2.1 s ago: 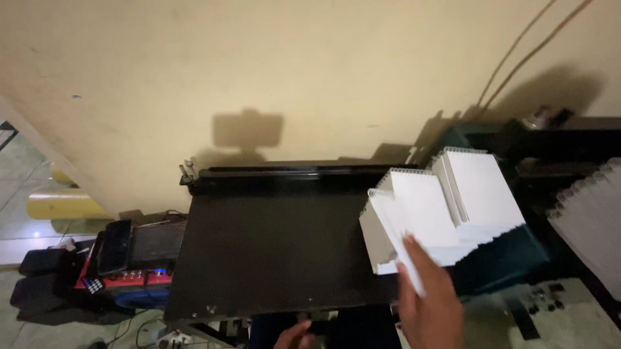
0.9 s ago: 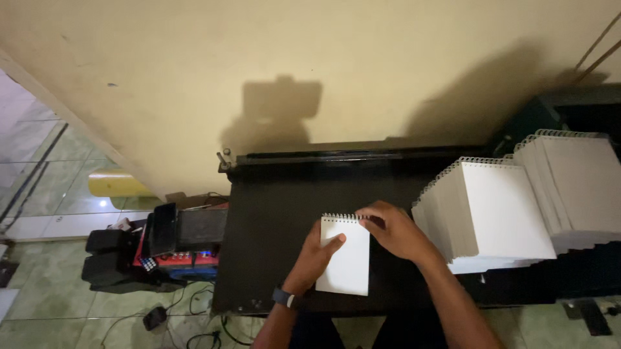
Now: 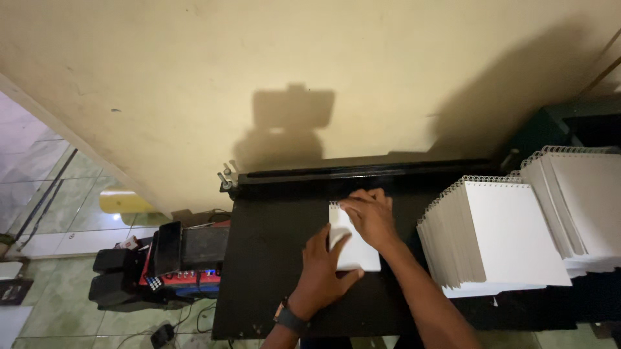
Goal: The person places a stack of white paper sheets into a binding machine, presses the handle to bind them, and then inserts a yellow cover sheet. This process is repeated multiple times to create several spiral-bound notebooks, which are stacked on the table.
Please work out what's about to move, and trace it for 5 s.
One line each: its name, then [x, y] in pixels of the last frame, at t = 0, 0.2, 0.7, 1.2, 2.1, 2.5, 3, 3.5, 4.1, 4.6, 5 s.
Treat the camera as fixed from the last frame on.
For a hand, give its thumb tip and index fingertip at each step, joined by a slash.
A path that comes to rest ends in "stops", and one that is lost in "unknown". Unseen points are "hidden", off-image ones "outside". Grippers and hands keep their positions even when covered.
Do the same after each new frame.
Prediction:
small spiral notebook with yellow cover: [353, 237] [351, 225] [344, 211] stops
left hand: [361, 274]/[349, 236] [351, 258]/[347, 234] [342, 239]/[339, 219] [341, 239]/[336, 215] [343, 238]/[329, 210] [343, 239]/[333, 213] [337, 238]/[337, 221] [338, 238]/[337, 219] stops
right hand: [346, 210]/[338, 207] [342, 200]/[336, 194] [341, 204]/[340, 189] [337, 205]/[341, 190] [337, 210]/[343, 191] [351, 239]/[347, 226] [352, 238]/[347, 225] [353, 238]/[347, 218] stops

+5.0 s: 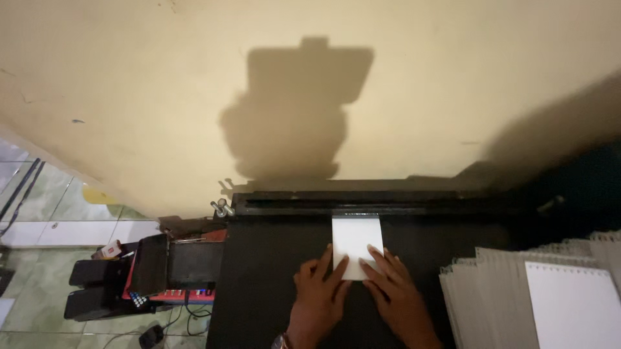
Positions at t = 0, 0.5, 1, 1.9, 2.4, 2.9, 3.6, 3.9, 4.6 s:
small spiral notebook with yellow cover: [358, 247] [357, 258] [368, 325] outside outside outside outside outside outside
left hand: [347, 283]/[346, 259] [348, 295]/[346, 268] outside/[347, 348] outside outside/[344, 341] outside/[342, 344] outside/[345, 348] outside/[332, 342] outside
right hand: [367, 283]/[361, 263] [358, 296]/[375, 252] [390, 337]/[408, 296] outside/[396, 330] outside/[399, 328] outside/[394, 325] outside/[396, 334] outside/[395, 339] [400, 347]/[402, 323]

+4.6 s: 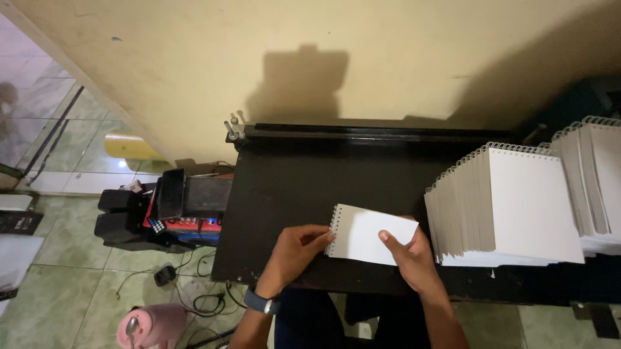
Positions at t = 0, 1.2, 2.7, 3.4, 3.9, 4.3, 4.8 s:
small spiral notebook with yellow cover: [372, 235] [371, 233] [346, 262] [345, 295] [360, 287] [355, 257] [353, 247]
left hand: [330, 237]/[334, 231] [332, 243]/[334, 244] [333, 245]/[361, 240] [333, 307]/[328, 275] [336, 285]/[330, 271] [343, 261]/[333, 254] [344, 256]/[335, 237]
right hand: [384, 234]/[388, 222] [383, 231]/[386, 219] [399, 238]/[392, 227] [359, 250]/[355, 251] [368, 280]/[371, 269] [356, 260]/[366, 228] [349, 257]/[359, 241]

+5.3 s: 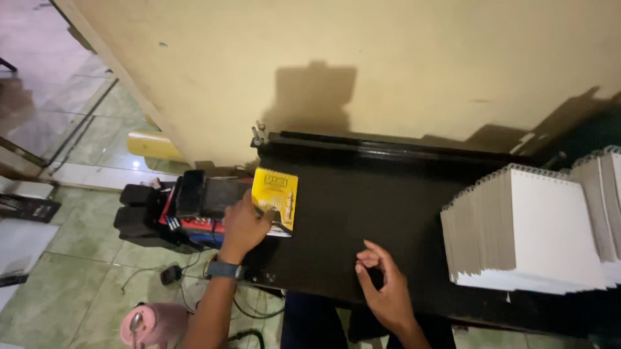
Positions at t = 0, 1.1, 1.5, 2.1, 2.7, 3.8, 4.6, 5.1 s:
small white spiral notebook: [555, 227] [555, 227] [543, 233] [382, 278] [380, 294] [371, 257] [371, 187] [375, 180]
left hand: [271, 210]/[260, 201] [292, 214]/[257, 188] [292, 206]/[256, 185] [380, 267]/[373, 251] [380, 278]/[376, 260] [369, 243]/[363, 230] [370, 215]/[365, 194] [369, 207]/[365, 185]
right hand: [359, 266]/[364, 242] [421, 281]/[417, 268] [482, 250]/[523, 225] [415, 292]/[423, 268] [383, 266]/[376, 251] [387, 228]/[383, 218] [384, 179]/[382, 167] [373, 189]/[373, 171]

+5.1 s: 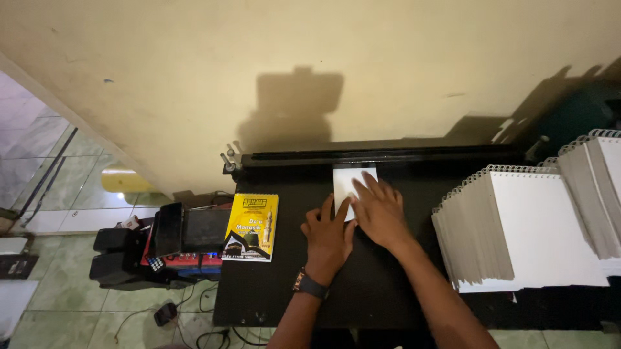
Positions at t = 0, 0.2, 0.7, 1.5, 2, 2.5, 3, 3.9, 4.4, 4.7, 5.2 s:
small white spiral notebook: [356, 193] [356, 194] [358, 194] [358, 190] [357, 189] [355, 189] [357, 188] [358, 192] [360, 228] [371, 259] [389, 281]
left hand: [354, 223]/[347, 200] [355, 223]/[346, 202] [349, 221]/[347, 209] [346, 222]/[346, 207] [346, 223]/[346, 207] [346, 220]/[345, 206] [345, 221]/[345, 205] [346, 225]/[346, 210] [345, 254]/[346, 248] [355, 289]/[334, 265] [371, 295]/[367, 276]
right hand: [355, 203]/[353, 184] [367, 225]/[364, 204] [370, 223]/[366, 207] [372, 224]/[369, 205] [373, 227]/[371, 207] [373, 223]/[370, 206] [373, 223]/[370, 205] [373, 227]/[371, 210] [376, 231]/[390, 217] [387, 267]/[391, 245] [413, 276]/[405, 253]

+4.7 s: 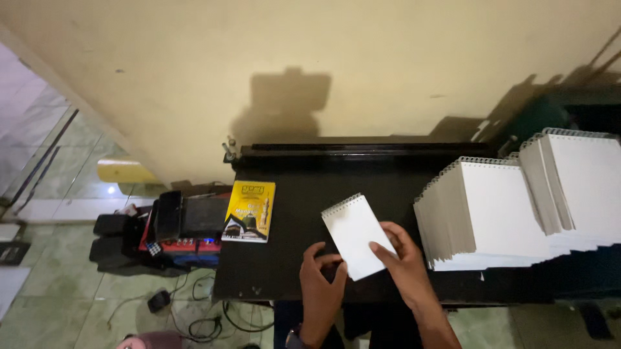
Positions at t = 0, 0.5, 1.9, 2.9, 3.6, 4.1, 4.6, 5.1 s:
small white spiral notebook: [358, 237] [372, 254] [366, 263] [365, 265] [367, 261] stops
left hand: [343, 263]/[325, 243] [357, 264]/[354, 249] [337, 252]/[333, 245] [332, 247]/[331, 245] [334, 250]/[338, 245] [332, 257]/[336, 254] [335, 261]/[339, 259] [335, 265]/[332, 257]
right hand: [372, 244]/[377, 226] [395, 254]/[389, 236] [378, 260]/[387, 258] [377, 263]/[387, 260] [379, 258]/[386, 251] [378, 258]/[383, 250] [380, 256]/[388, 251] [382, 255]/[389, 249]

